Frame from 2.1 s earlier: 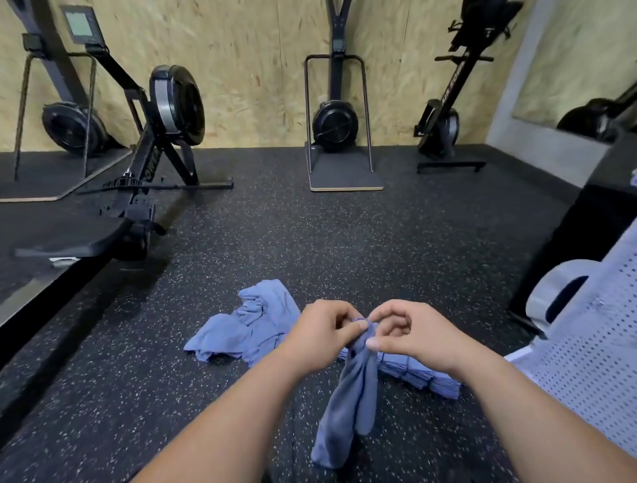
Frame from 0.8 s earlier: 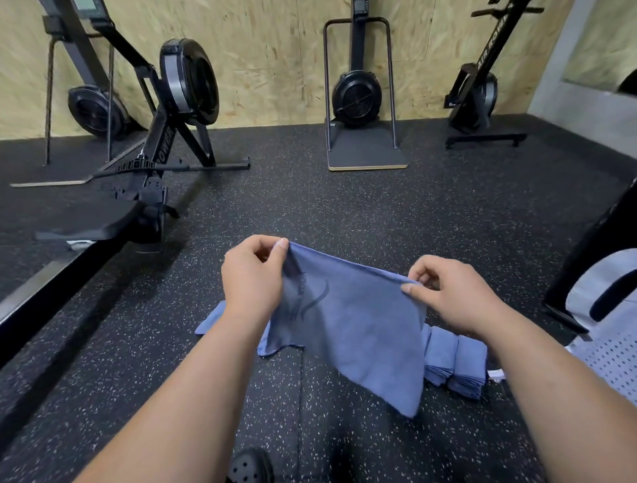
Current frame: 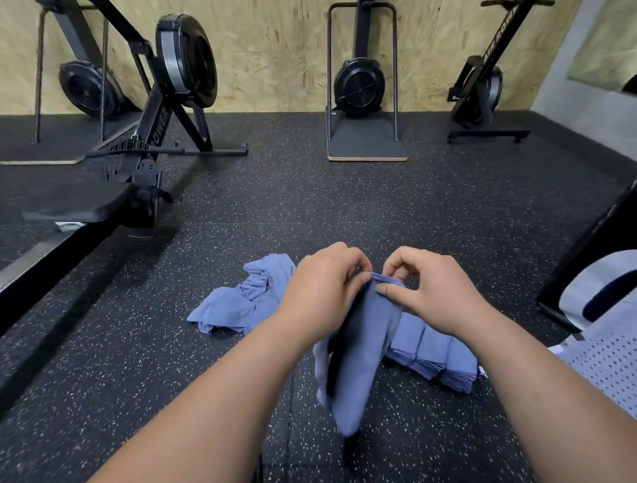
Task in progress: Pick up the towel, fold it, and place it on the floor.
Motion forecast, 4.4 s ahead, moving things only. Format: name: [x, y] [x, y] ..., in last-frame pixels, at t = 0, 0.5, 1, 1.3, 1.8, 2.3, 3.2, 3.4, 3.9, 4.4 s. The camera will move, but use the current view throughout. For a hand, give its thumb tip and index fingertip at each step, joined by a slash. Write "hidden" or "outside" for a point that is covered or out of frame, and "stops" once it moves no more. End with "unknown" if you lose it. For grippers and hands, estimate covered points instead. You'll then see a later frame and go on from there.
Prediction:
blue towel: [358, 349] [387, 331] [377, 315] [384, 319] [386, 346] [368, 291] [371, 332] [365, 325] [376, 347] [360, 317]
left hand: [368, 274]/[368, 274] [351, 254]/[353, 257] [307, 233]/[308, 238] [362, 273]/[368, 250] [368, 276]/[369, 279] [303, 248]/[307, 249] [374, 273]/[377, 256] [385, 275]/[379, 256] [380, 284]/[378, 266] [330, 249]/[330, 246]
right hand: [378, 290]/[390, 282] [395, 299]/[415, 293] [422, 291]/[440, 287] [408, 285]/[427, 284] [405, 295]/[416, 289] [439, 270]/[445, 270] [389, 279]/[394, 278] [388, 275]/[395, 276] [385, 288]/[383, 286] [408, 298]/[412, 296]

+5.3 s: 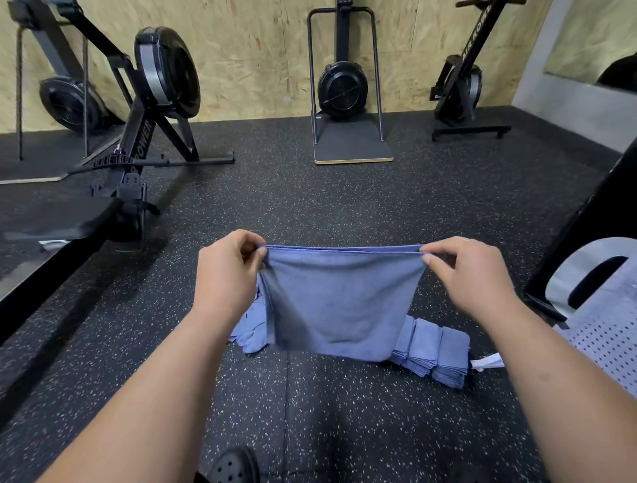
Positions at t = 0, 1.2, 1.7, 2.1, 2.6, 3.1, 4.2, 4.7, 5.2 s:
blue towel: [340, 301] [348, 258] [361, 308] [363, 308] [358, 284] [368, 317] [367, 309] [369, 304] [359, 302]
left hand: [260, 251]/[264, 248] [248, 217]/[256, 220] [274, 245]/[277, 261] [321, 249]/[327, 260] [262, 237]/[271, 251] [326, 256]/[327, 270] [330, 272]/[340, 261] [328, 276]/[327, 277] [320, 262]/[319, 260]
right hand: [425, 256]/[421, 251] [454, 216]/[452, 210] [430, 233]/[433, 231] [382, 247]/[383, 245] [442, 233]/[441, 233] [392, 245]/[393, 245] [372, 261]/[369, 253] [397, 248]/[393, 238] [401, 256]/[393, 253]

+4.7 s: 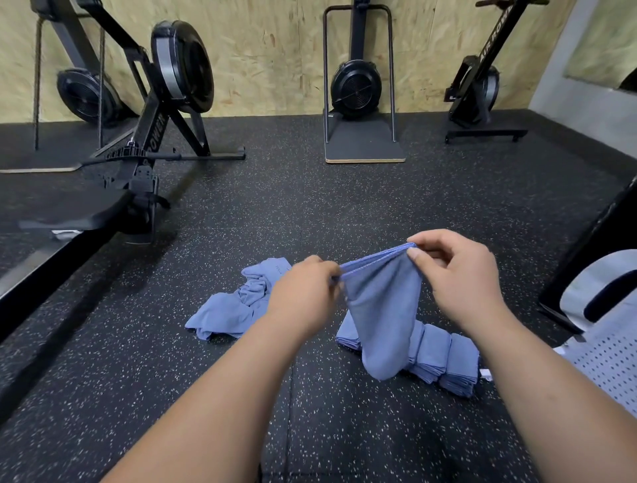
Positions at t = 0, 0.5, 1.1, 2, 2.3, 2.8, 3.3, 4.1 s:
blue towel: [383, 309] [372, 307] [362, 306] [371, 338] [361, 290] [351, 271] [366, 295] [358, 310]
left hand: [341, 278]/[340, 280] [334, 263]/[333, 261] [332, 254]/[332, 247] [370, 273]/[370, 269] [334, 234]/[338, 231] [266, 231]/[268, 224] [347, 237]/[343, 235] [358, 263]/[362, 269]
right hand: [415, 252]/[411, 243] [417, 260]/[409, 257] [416, 260]/[411, 246] [381, 298]/[380, 279] [396, 316]/[394, 300] [421, 274]/[425, 264] [403, 263]/[410, 258] [400, 268]/[404, 263]

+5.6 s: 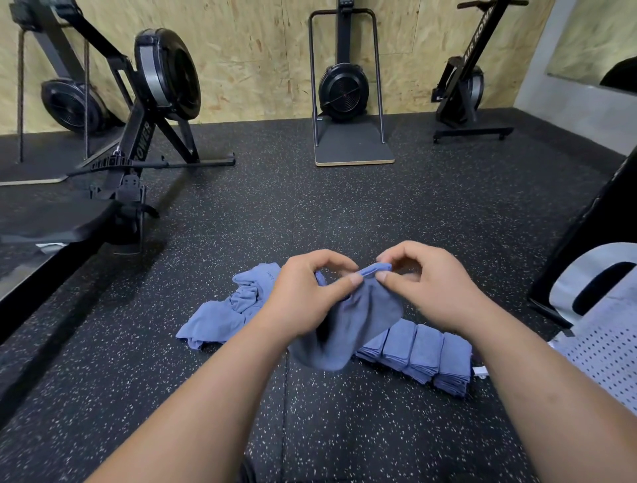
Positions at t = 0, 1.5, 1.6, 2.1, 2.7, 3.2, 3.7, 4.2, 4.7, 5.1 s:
blue towel: [350, 319] [360, 273] [359, 273] [356, 277] [364, 281] [363, 274] [363, 275] [360, 269] [360, 280] [359, 300]
left hand: [355, 277]/[353, 272] [263, 226]/[260, 237] [259, 225]/[254, 235] [257, 236]/[250, 242] [275, 249]/[268, 229] [294, 277]/[295, 250] [288, 263]/[287, 264] [277, 236]/[270, 266] [283, 253]/[272, 280] [312, 277]/[306, 288]
right hand: [381, 276]/[383, 270] [455, 228]/[456, 231] [452, 229]/[454, 233] [433, 245]/[446, 218] [444, 248]/[433, 238] [432, 273]/[425, 241] [440, 255]/[432, 243] [439, 240]/[434, 243] [442, 257]/[434, 254] [418, 263]/[426, 256]

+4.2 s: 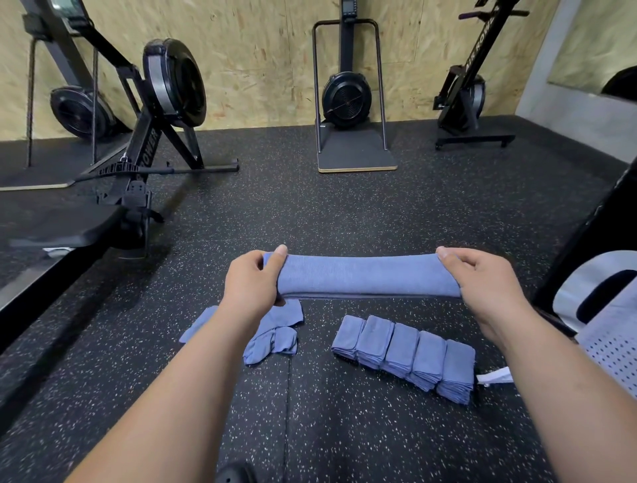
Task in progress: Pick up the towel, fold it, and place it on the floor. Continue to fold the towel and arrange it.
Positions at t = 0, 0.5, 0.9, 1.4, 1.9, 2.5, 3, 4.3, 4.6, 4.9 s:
blue towel: [363, 276] [364, 286] [362, 306] [360, 281] [381, 296] [345, 350] [351, 368] [354, 330] stops
left hand: [282, 243]/[275, 271] [288, 259]/[276, 286] [316, 283]/[310, 294] [349, 281]/[342, 284] [360, 297]/[357, 288] [325, 313]/[323, 339] [346, 353]/[334, 350] [347, 336]/[349, 319] [353, 339]/[350, 320] [341, 327]/[339, 315]
right hand: [441, 247]/[436, 250] [445, 264]/[437, 261] [421, 270]/[429, 263] [371, 293]/[365, 265] [398, 266]/[390, 269] [346, 323]/[354, 339] [357, 372]/[361, 358] [356, 341]/[361, 324] [358, 341]/[362, 324] [350, 336]/[356, 322]

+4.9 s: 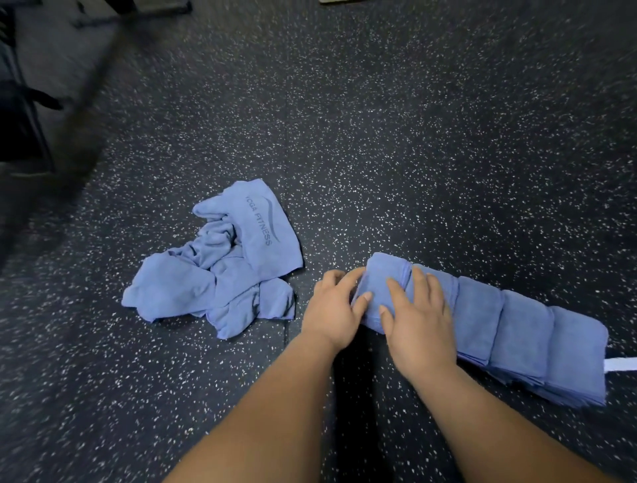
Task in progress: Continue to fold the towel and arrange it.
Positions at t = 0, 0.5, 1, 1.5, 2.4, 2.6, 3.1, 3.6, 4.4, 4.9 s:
blue towel: [261, 227] [261, 227] [261, 227] [241, 227] hidden hidden outside outside outside outside
left hand: [366, 292]/[361, 267] [263, 318]/[261, 286] [266, 308]/[263, 274] [225, 273]/[240, 259] unknown
right hand: [383, 309]/[392, 281] [306, 312]/[310, 275] [302, 316]/[305, 280] [239, 301]/[248, 262] unknown

